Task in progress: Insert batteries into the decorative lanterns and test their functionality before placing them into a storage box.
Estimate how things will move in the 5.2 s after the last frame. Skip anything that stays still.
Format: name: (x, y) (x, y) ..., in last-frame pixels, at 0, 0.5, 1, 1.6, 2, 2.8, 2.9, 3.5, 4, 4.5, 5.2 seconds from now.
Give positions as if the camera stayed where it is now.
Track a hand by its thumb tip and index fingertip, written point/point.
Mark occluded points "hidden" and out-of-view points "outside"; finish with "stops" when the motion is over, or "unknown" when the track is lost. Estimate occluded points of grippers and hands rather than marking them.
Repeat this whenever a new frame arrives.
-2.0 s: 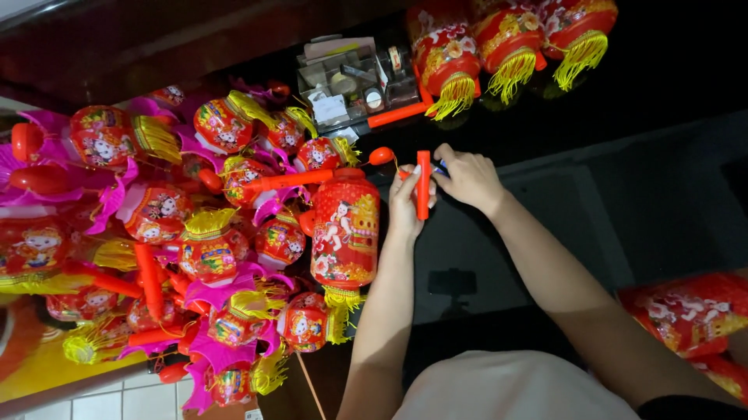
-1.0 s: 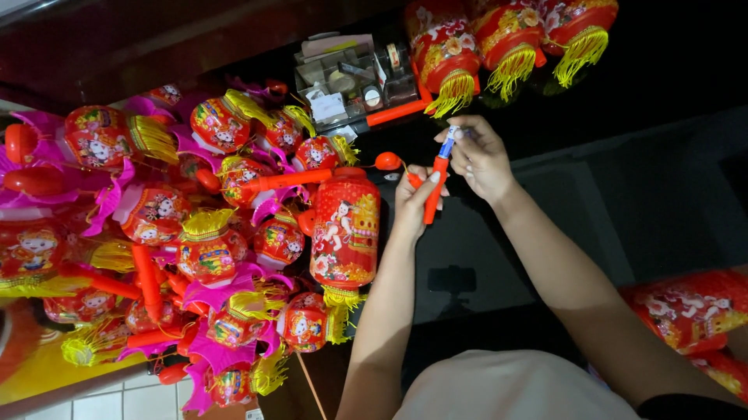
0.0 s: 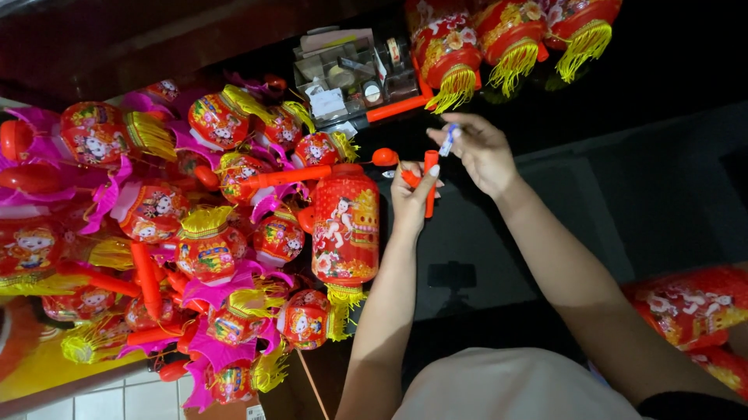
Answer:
red tube lantern handle: (430, 184) (435, 185) (436, 185) (443, 177) (423, 177) (450, 185) (449, 185) (449, 179) (452, 179) (453, 180) (457, 190)
pair of blue and white batteries: (450, 139) (444, 141) (449, 146) (455, 142) (408, 147) hidden hidden hidden hidden hidden hidden
red handle cap with cord: (410, 177) (415, 178) (416, 179) (423, 180) (397, 176) (415, 163) (416, 162) (422, 160) stops
left hand: (433, 169)/(418, 176) (441, 171)/(424, 177) (442, 172)/(424, 177) (453, 174)/(433, 180) (415, 161)/(403, 174) (425, 159)/(424, 160) (427, 160)/(425, 159) (433, 164)/(431, 151) stops
right hand: (450, 130)/(446, 113) (443, 135)/(448, 123) (444, 146)/(451, 141) (441, 148)/(434, 137) (415, 170)/(413, 141) (447, 193)/(446, 174) (445, 195)/(445, 176) (459, 188)/(450, 176) (457, 190)/(455, 184) (454, 190)/(456, 184) (457, 180)/(447, 187)

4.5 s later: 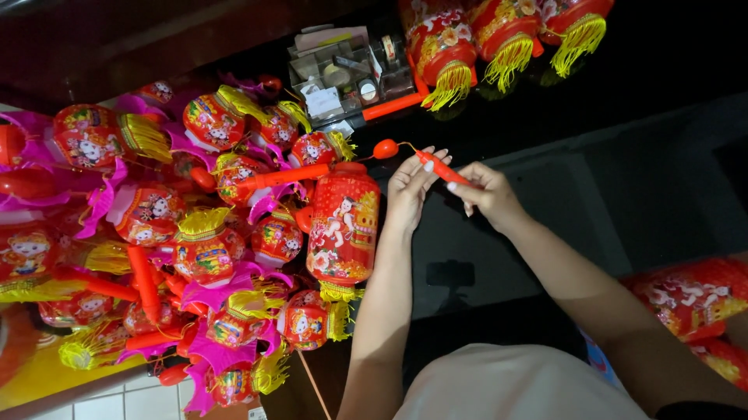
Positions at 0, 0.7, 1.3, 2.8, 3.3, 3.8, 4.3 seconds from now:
red tube lantern handle: (451, 176) (455, 186) (453, 187) (448, 188) (454, 196) stops
right hand: (452, 187)/(454, 181) (455, 177)/(446, 184) (456, 177)/(444, 171) (439, 198)/(436, 187) (450, 185)/(443, 200) (448, 180)/(449, 204) (450, 180)/(449, 203)

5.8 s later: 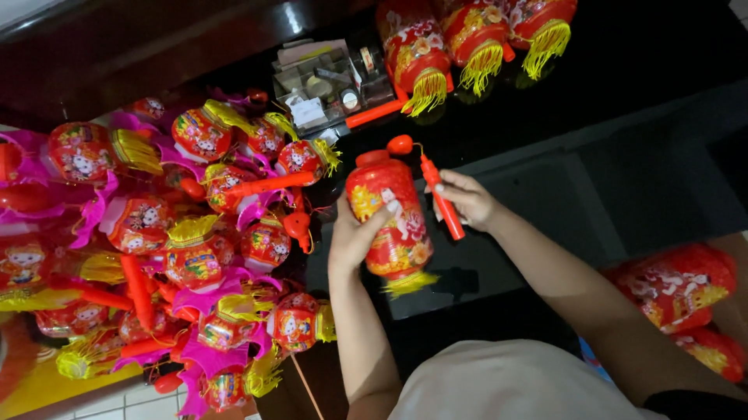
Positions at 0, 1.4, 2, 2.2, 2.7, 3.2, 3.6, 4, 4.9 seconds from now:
red cylindrical lantern with yellow tassel: (389, 217) (417, 254) (395, 222) (394, 219) (355, 220) (336, 218) stops
red tube lantern handle: (445, 205) (468, 234) (448, 237) (455, 218) (455, 183) (447, 186) (449, 188) (440, 189) (438, 182)
red handle cap with cord: (427, 167) hidden (439, 198) (434, 180) (435, 153) (431, 161) (431, 161) (408, 161) (402, 165)
left hand: (404, 205)/(361, 185) (422, 307)/(376, 223) (353, 205)/(390, 197) (357, 206)/(382, 201) (363, 203)/(308, 194) (425, 166)/(442, 154) (431, 173)/(440, 157) (414, 169)/(419, 154) (410, 169)/(412, 157)
right hand: (436, 186)/(427, 185) (463, 244)/(452, 225) (445, 200)/(429, 218) (446, 186)/(431, 204) (446, 159)/(444, 186) (445, 173)/(441, 194) (441, 173)/(451, 202) (439, 177)/(444, 204) (439, 186)/(437, 191)

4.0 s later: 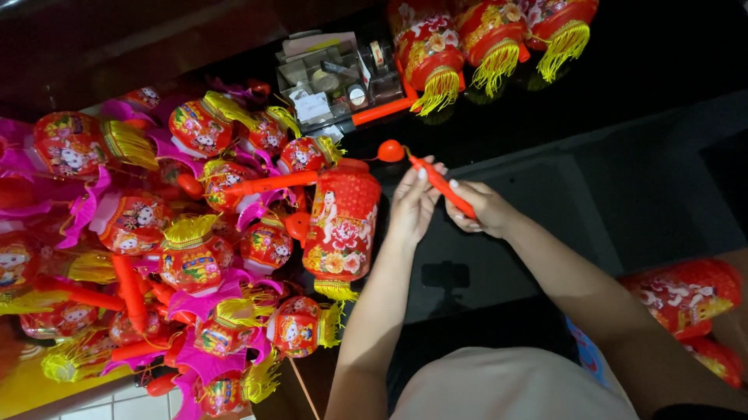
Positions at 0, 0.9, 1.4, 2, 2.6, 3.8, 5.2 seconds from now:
red tube lantern handle: (451, 195) (449, 187) (436, 179) (438, 180) (439, 177) (451, 178) (445, 191)
red handle cap with cord: (418, 165) (412, 168) (398, 166) stops
left hand: (425, 173)/(430, 157) (420, 173)/(422, 160) (406, 170)/(408, 157) (406, 171)/(407, 160) (409, 170)/(411, 157) (412, 169)/(413, 156) (400, 164)/(411, 162)
right hand: (451, 182)/(454, 210) (450, 191)/(448, 196) (458, 182)/(457, 203) (464, 174)/(466, 207) (463, 174)/(463, 198) (458, 180)/(460, 176) (447, 200)/(454, 188)

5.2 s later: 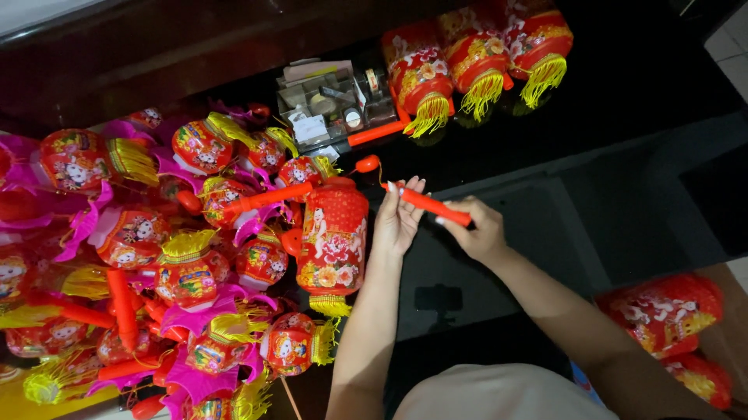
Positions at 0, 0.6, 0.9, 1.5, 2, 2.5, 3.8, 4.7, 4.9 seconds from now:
red tube lantern handle: (437, 209) (421, 222) (442, 171) (420, 202) (424, 190) (419, 157) (439, 206) stops
pair of blue and white batteries: hidden (402, 205) (414, 214) (413, 206) (416, 194) (412, 161) (417, 166) stops
red handle cap with cord: (393, 189) (399, 184) (408, 186) (403, 187) (388, 184) (399, 185) stops
left hand: (393, 183)/(404, 181) (390, 178)/(409, 178) (398, 182)/(420, 184) (397, 182)/(415, 181) (387, 182)/(397, 183) (399, 180)/(407, 174) (405, 187)/(407, 181) (408, 186)/(408, 174) (411, 189)/(409, 176)
right hand: (439, 217)/(445, 205) (413, 230)/(412, 215) (440, 155)/(440, 150) (408, 212)/(418, 195) (418, 202)/(425, 189) (410, 173)/(418, 151) (442, 213)/(442, 205) (440, 211)/(452, 205) (434, 216)/(446, 201)

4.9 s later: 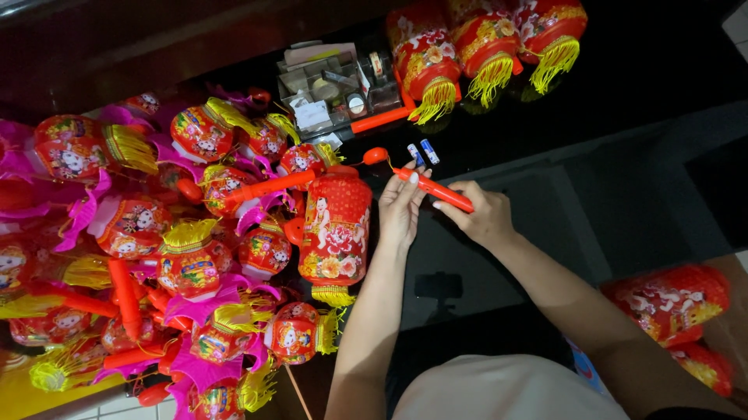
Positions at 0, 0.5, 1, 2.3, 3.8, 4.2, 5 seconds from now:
right hand: (439, 204)/(452, 189) (443, 206)/(450, 198) (457, 180)/(466, 209) (442, 195)/(446, 216) (438, 208)/(448, 190) (450, 193)/(441, 189) (445, 192)/(449, 216)

